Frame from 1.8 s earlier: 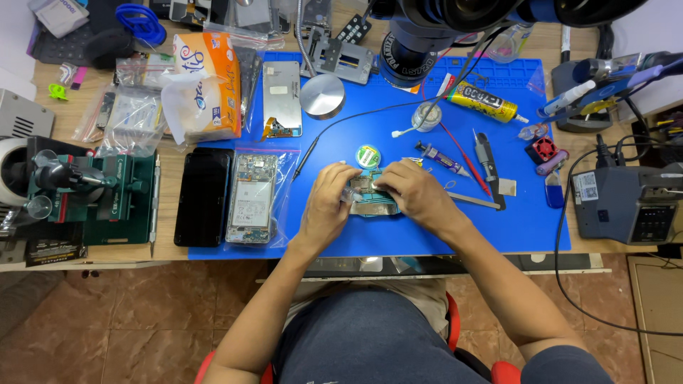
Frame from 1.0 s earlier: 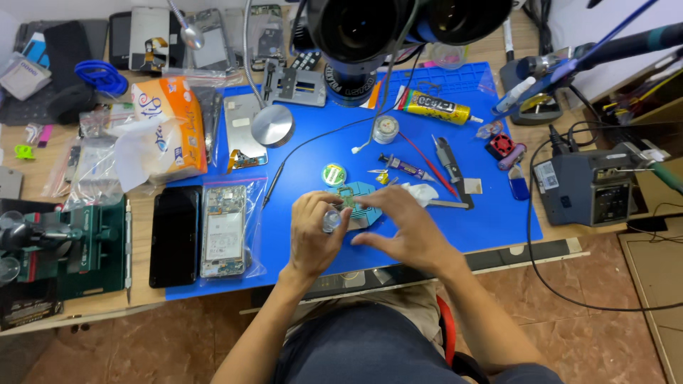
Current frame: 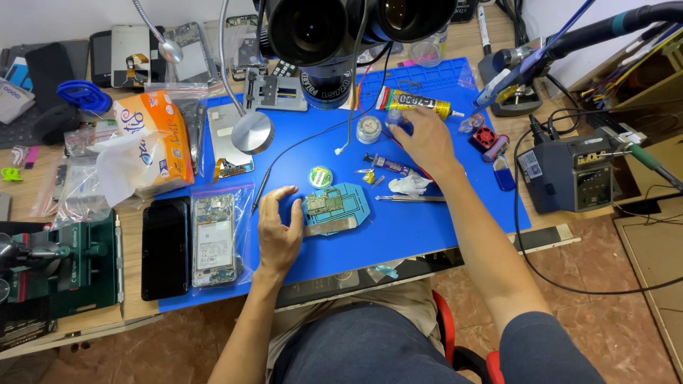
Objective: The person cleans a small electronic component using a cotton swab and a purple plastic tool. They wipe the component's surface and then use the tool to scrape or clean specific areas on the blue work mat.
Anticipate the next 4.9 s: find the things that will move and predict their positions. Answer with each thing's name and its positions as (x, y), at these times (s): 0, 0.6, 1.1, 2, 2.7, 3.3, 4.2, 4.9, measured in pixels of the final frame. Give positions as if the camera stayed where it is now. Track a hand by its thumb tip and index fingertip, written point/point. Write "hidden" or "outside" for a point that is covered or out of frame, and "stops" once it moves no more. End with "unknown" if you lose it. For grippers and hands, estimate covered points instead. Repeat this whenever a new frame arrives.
crumpled white tissue: (409, 185) (408, 185) (481, 160) stops
purple flux syringe: (388, 164) (388, 164) (386, 163) (465, 166) stops
small phone circuit board: (324, 202) (324, 202) (324, 202) (324, 202) (319, 202) (312, 204) (276, 185) (239, 185)
left hand: (297, 201)/(295, 188) (302, 202)/(301, 192) (299, 201)/(298, 191) (303, 202)/(302, 190) (317, 210)/(310, 190) (314, 215)/(303, 191) (283, 199)/(261, 181) (247, 195)/(220, 183)
right hand: (393, 128)/(402, 117) (403, 194)/(407, 170) (402, 176)/(397, 169) (402, 176)/(399, 172) (386, 188)/(384, 180) (357, 195)/(353, 190) (382, 168)/(381, 167) (297, 203)/(305, 198)

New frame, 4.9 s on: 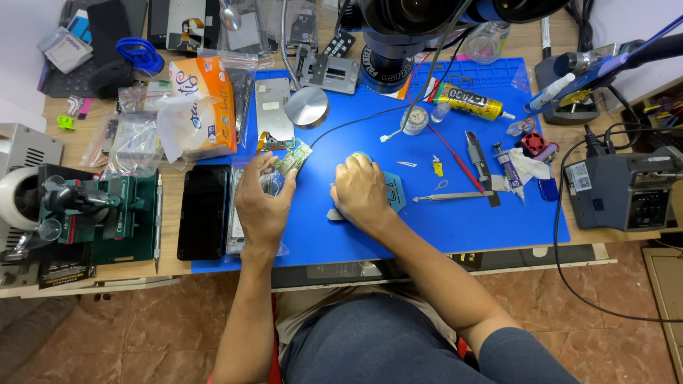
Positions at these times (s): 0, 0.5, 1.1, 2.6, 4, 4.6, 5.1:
small phone circuit board: (292, 158) (316, 162) (341, 157) (329, 166) stops
teal octagonal holder plate: (387, 192) (359, 198) (370, 195) stops
left hand: (294, 170)/(271, 154) (314, 176)/(297, 157) (329, 156)/(330, 139) (317, 137)/(312, 132) (325, 141)/(317, 132) (372, 192)/(374, 180) (362, 198)/(363, 190)
right hand: (335, 186)/(344, 181) (352, 179)/(351, 177) (342, 160)/(348, 135) (321, 136)/(324, 130) (356, 126)/(350, 129) (474, 145)/(469, 170) (531, 159)/(529, 151)

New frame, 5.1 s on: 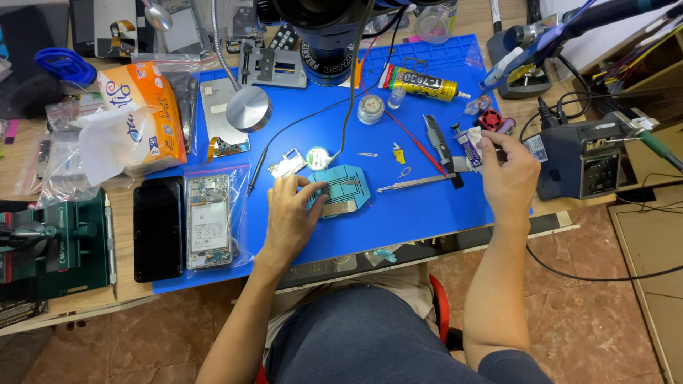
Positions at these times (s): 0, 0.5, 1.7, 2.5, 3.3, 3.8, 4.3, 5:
small clear dropper bottle: (396, 98) (396, 98) (415, 104) (351, 187) (430, 116) (406, 117) stops
flat metal strip: (336, 209) (336, 209) (336, 209) (328, 210) (328, 211) (332, 214) (424, 160) (427, 164)
left hand: (324, 196)/(324, 189) (326, 189)/(327, 188) (305, 201)/(303, 197) (307, 223)/(304, 204) (306, 225)/(305, 209) (324, 220)/(326, 207) (313, 198)/(313, 182) (299, 197)/(300, 185)
right hand: (486, 140)/(484, 132) (514, 148)/(514, 142) (400, 107)/(413, 95) (348, 187)/(339, 179) (414, 125)/(432, 105) (346, 210)/(342, 208) (427, 196)/(425, 202) (379, 272)/(385, 267)

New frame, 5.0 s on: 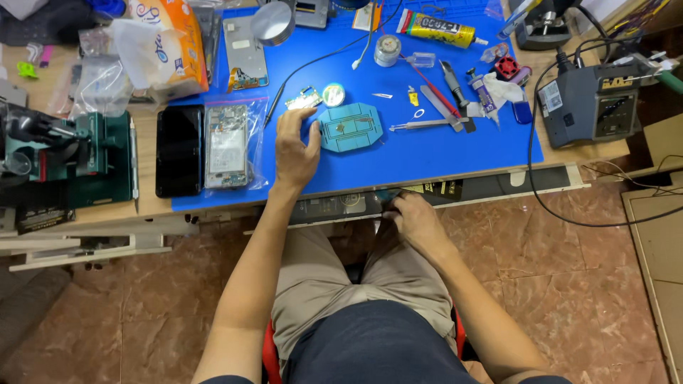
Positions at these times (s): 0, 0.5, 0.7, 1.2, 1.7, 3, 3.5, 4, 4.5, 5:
purple toothbrush: hidden (511, 223) (511, 223) (494, 218) (411, 318) (359, 114) (354, 111) (361, 117) (361, 117) (357, 111)
shallow grey-lined drawer: (416, 197) (429, 237) (432, 250) (436, 249) (436, 247) (392, 143) stops
left hand: (315, 123)/(317, 110) (312, 128)/(315, 117) (312, 127)/(316, 117) (308, 129)/(314, 118) (310, 129)/(314, 119) (337, 139)/(335, 129) stops
right hand: (388, 216)/(393, 211) (401, 297)/(405, 292) (405, 317)/(409, 313) (501, 229)/(503, 222) (423, 309)/(425, 309) (376, 139)/(373, 137) stops

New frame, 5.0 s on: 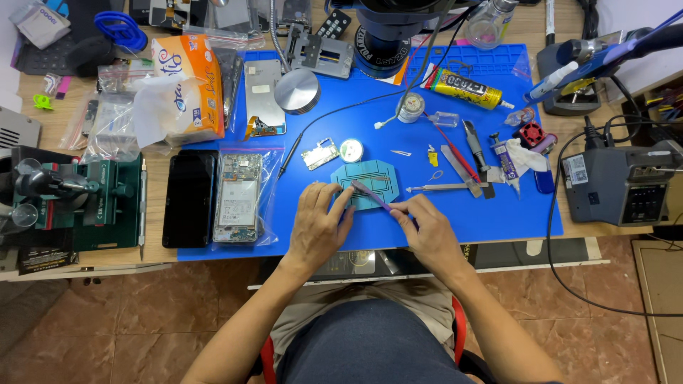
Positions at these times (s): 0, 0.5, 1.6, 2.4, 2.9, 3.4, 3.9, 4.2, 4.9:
small clear dropper bottle: (445, 118) (445, 118) (445, 118) (442, 170) (400, 181) (378, 189) (376, 189) (364, 190) (319, 202)
purple toothbrush: (379, 198) (384, 190) (458, 153) (448, 167) (403, 181) (374, 182) (373, 181) (389, 180) (404, 184)
left hand: (352, 206)/(352, 190) (351, 205)/(350, 190) (352, 207)/(350, 192) (350, 189)/(346, 183) (355, 188)/(350, 182) (344, 199)/(335, 182) (343, 200)/(335, 181) (356, 209)/(349, 182) (325, 204)/(328, 182)
right hand: (391, 211)/(389, 210) (397, 200)/(393, 201) (438, 171)/(450, 169) (443, 188)/(449, 166) (403, 190)/(401, 173) (381, 193)/(376, 178) (378, 193)/(375, 180) (373, 199)/(375, 181) (418, 186)/(413, 186)

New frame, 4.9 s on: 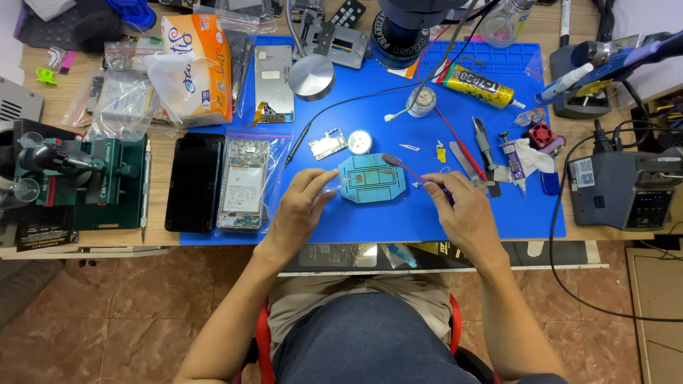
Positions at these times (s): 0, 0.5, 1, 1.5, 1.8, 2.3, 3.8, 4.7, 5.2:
small clear dropper bottle: (326, 191) (338, 184) (323, 174) (321, 174) (319, 172) (318, 176) (317, 175) (321, 183) (345, 180)
purple toothbrush: (414, 176) (409, 178) (384, 187) (378, 195) (379, 193) (395, 170) (379, 193) (394, 176) (410, 177)
left hand: (333, 193)/(337, 171) (339, 185)/(346, 168) (328, 181)/(324, 161) (329, 179)/(322, 157) (328, 178)/(322, 157) (328, 181)/(322, 161) (329, 177)/(316, 167) (335, 186)/(330, 164) (353, 184)/(356, 168)
right hand: (428, 179)/(422, 179) (420, 184)/(418, 183) (398, 196)/(395, 191) (389, 205)/(389, 200) (393, 204)/(392, 199) (412, 170)/(409, 165) (389, 199)/(393, 199) (402, 184)/(406, 186) (418, 185)/(421, 188)

